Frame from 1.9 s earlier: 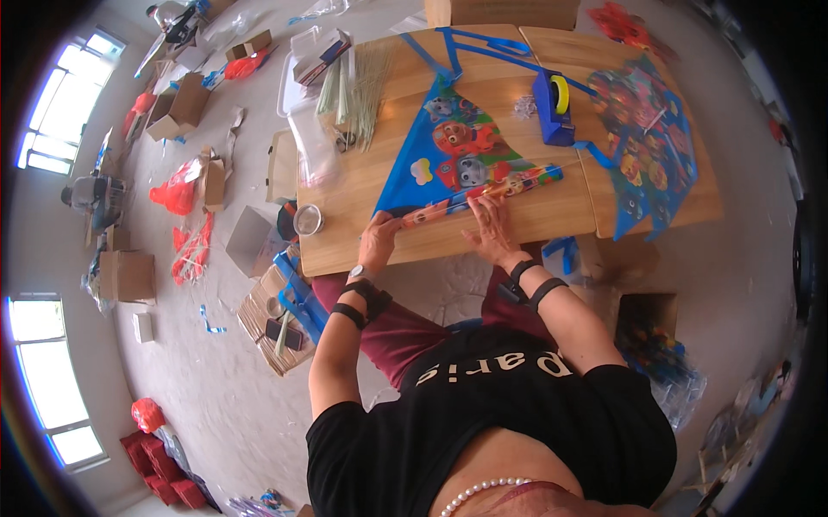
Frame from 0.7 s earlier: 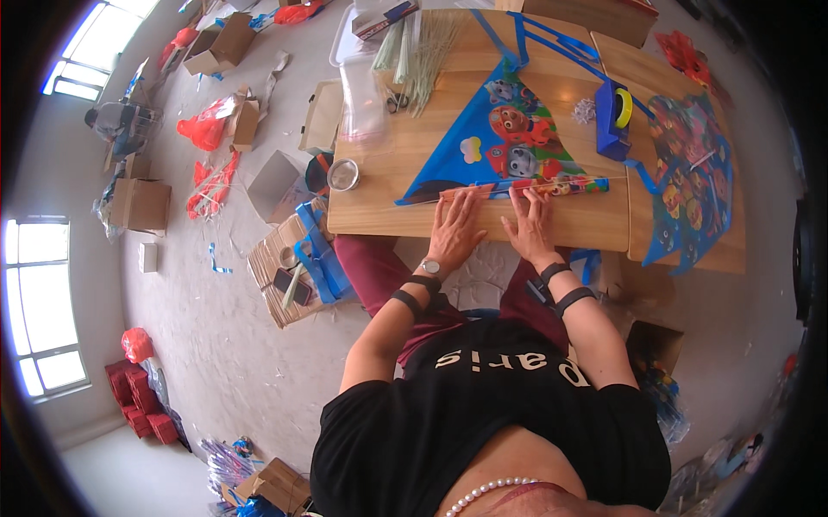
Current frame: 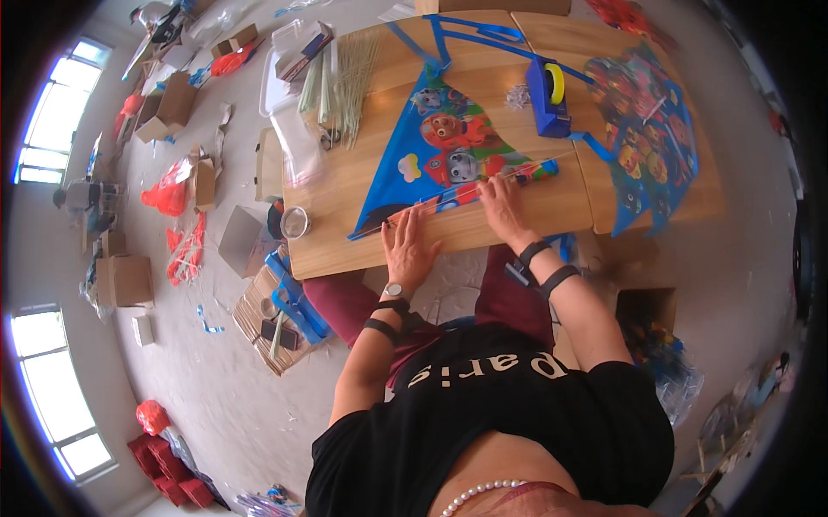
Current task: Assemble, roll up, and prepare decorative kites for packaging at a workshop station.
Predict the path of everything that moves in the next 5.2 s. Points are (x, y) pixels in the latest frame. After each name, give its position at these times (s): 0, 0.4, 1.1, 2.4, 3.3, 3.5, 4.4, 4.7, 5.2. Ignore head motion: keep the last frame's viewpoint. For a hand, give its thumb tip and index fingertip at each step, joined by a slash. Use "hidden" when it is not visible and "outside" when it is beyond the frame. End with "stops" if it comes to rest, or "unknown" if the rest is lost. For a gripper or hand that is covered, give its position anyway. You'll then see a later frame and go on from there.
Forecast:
right hand: (480, 200)/(479, 185) (500, 184)/(497, 177) (564, 121)/(568, 119) (567, 124)/(569, 128) (445, 198)/(436, 207) (443, 202)/(434, 208) (454, 195)/(448, 187) (439, 222)/(430, 203) (441, 224)/(432, 202)

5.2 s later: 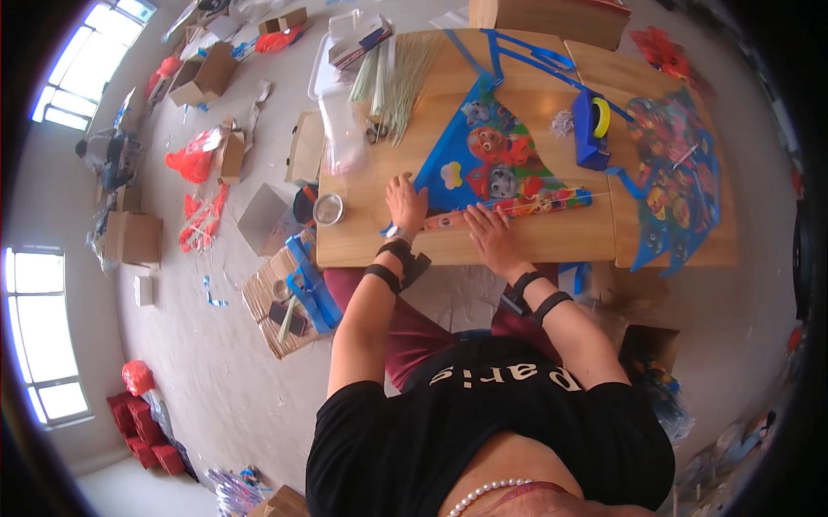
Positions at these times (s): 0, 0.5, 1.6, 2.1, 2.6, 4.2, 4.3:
blue cartoon-print kite: (489, 168) (487, 168) (496, 193) stops
left hand: (426, 192)/(415, 176) (422, 192)/(425, 179) (421, 227)/(438, 207) (385, 234)/(391, 227) (465, 233)/(459, 205) (467, 234)/(462, 212) (467, 234)/(463, 212)
right hand: (473, 235)/(467, 211) (469, 238)/(466, 216) (454, 238)/(459, 208) (451, 236)/(455, 211) (452, 237)/(455, 213) (584, 115)/(573, 104) (598, 101)/(587, 87)

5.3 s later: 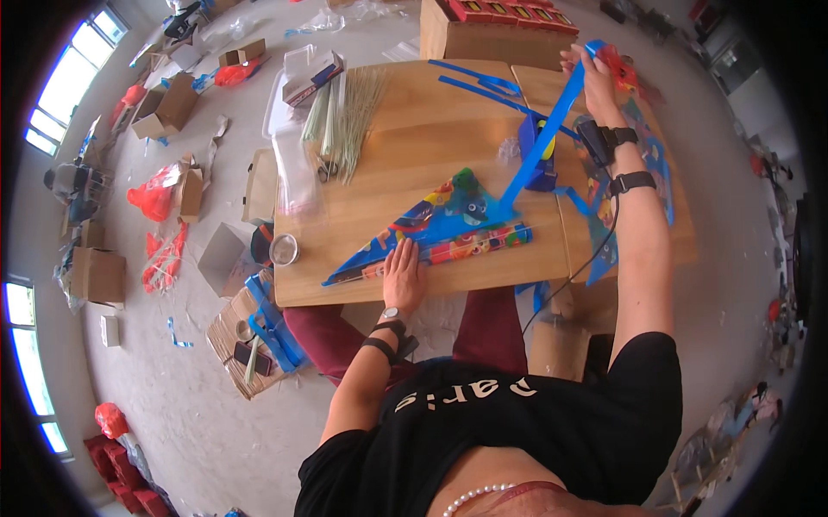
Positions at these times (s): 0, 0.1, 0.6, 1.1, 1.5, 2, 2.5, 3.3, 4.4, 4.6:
right hand: (581, 50)/(567, 45) (556, 59)/(546, 52) (385, 229)/(375, 210) (369, 228)/(365, 216) (368, 230)/(366, 219) (382, 229)/(378, 213) (434, 224)/(429, 206) (434, 220)/(435, 201) (428, 229)/(414, 216) (434, 231)/(420, 218)

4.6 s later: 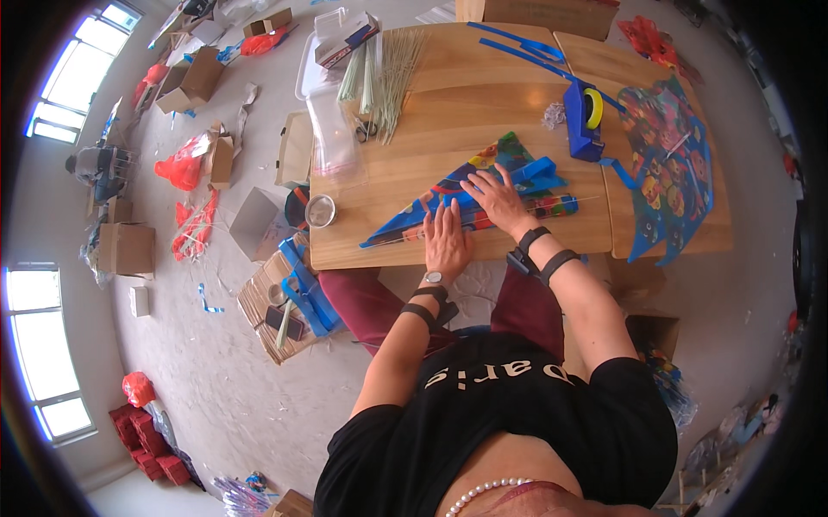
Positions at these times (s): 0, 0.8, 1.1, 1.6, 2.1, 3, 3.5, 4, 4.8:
left hand: (468, 233)/(454, 201) (468, 233)/(455, 203) (465, 232)/(456, 203) (445, 200)/(431, 190) (442, 201)/(433, 191) (440, 204)/(450, 190) (438, 201)/(433, 182) (446, 212)/(441, 201) (454, 230)/(448, 205)
right hand: (478, 195)/(463, 181) (473, 224)/(466, 196) (471, 223)/(466, 196) (470, 223)/(466, 197) (470, 224)/(464, 197) (471, 223)/(464, 195) (469, 224)/(464, 197) (469, 224)/(465, 199) (506, 203)/(524, 183)

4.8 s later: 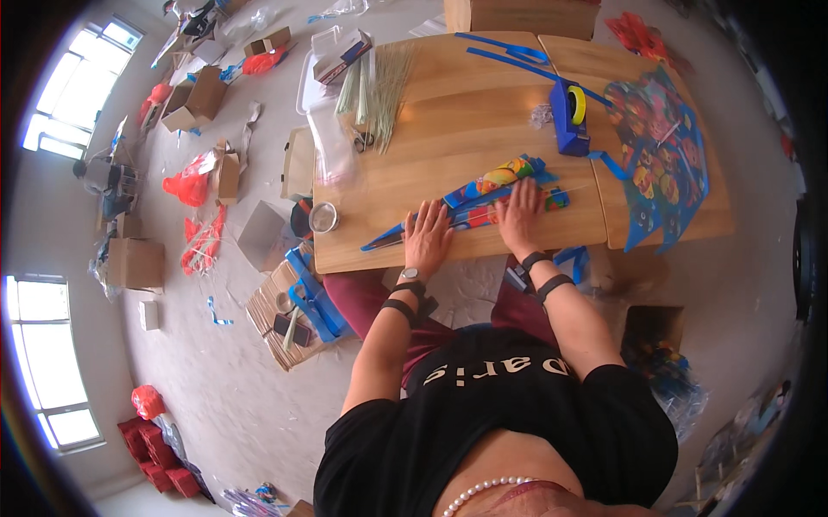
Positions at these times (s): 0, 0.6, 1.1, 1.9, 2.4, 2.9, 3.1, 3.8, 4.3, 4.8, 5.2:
blue cartoon-print kite: (474, 200) (470, 205) (473, 202) (479, 215) (478, 216) (467, 240) (461, 250) (463, 246) (464, 263) (490, 230) (502, 228)
left hand: (451, 231)/(444, 207) (427, 230)/(423, 210) (435, 214)/(433, 203) (455, 252)/(452, 226) (454, 255)/(452, 226) (435, 276)/(447, 253) (429, 279)/(435, 261) (426, 271)/(435, 256) (423, 264)/(426, 261) (341, 220)/(337, 207) (383, 187)/(359, 165)
right hand: (499, 202)/(516, 182) (479, 221)/(476, 196) (475, 222)/(481, 194) (510, 236)/(528, 210) (485, 239)/(480, 206) (484, 262)/(475, 227) (488, 258)/(474, 232) (488, 248)/(473, 232) (504, 258)/(500, 256) (538, 252)/(539, 254) (544, 253)/(547, 256)

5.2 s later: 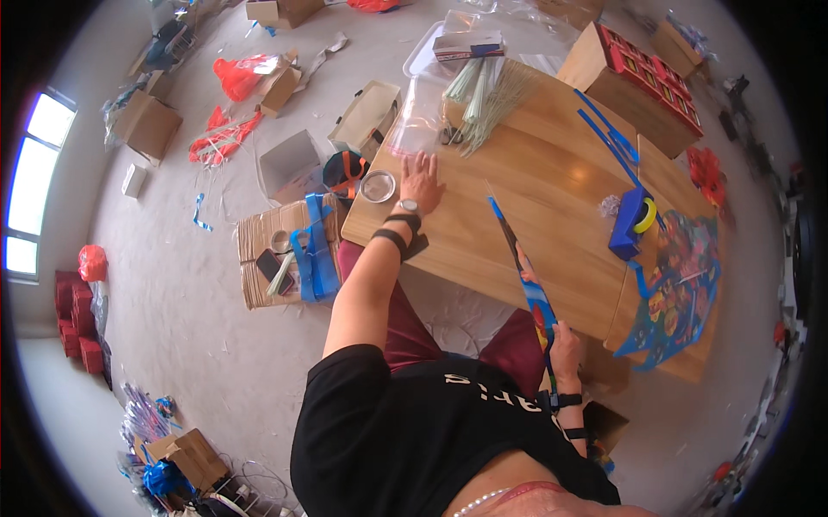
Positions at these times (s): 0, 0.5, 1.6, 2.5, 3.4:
blue cartoon-print kite: (532, 284) (543, 312) (522, 362) (535, 354) (569, 348)
clear plastic sleeve: (419, 119) (445, 185) (457, 206) (476, 215) (568, 249)
left hand: (444, 187)/(433, 155) (485, 281)/(484, 253) (469, 272)/(471, 264) (523, 331)/(531, 324) (567, 397)/(585, 400)
right hand: (556, 325)/(556, 328) (561, 347)/(561, 351) (551, 394)/(551, 396) (556, 383)/(552, 386) (567, 391)/(569, 383)

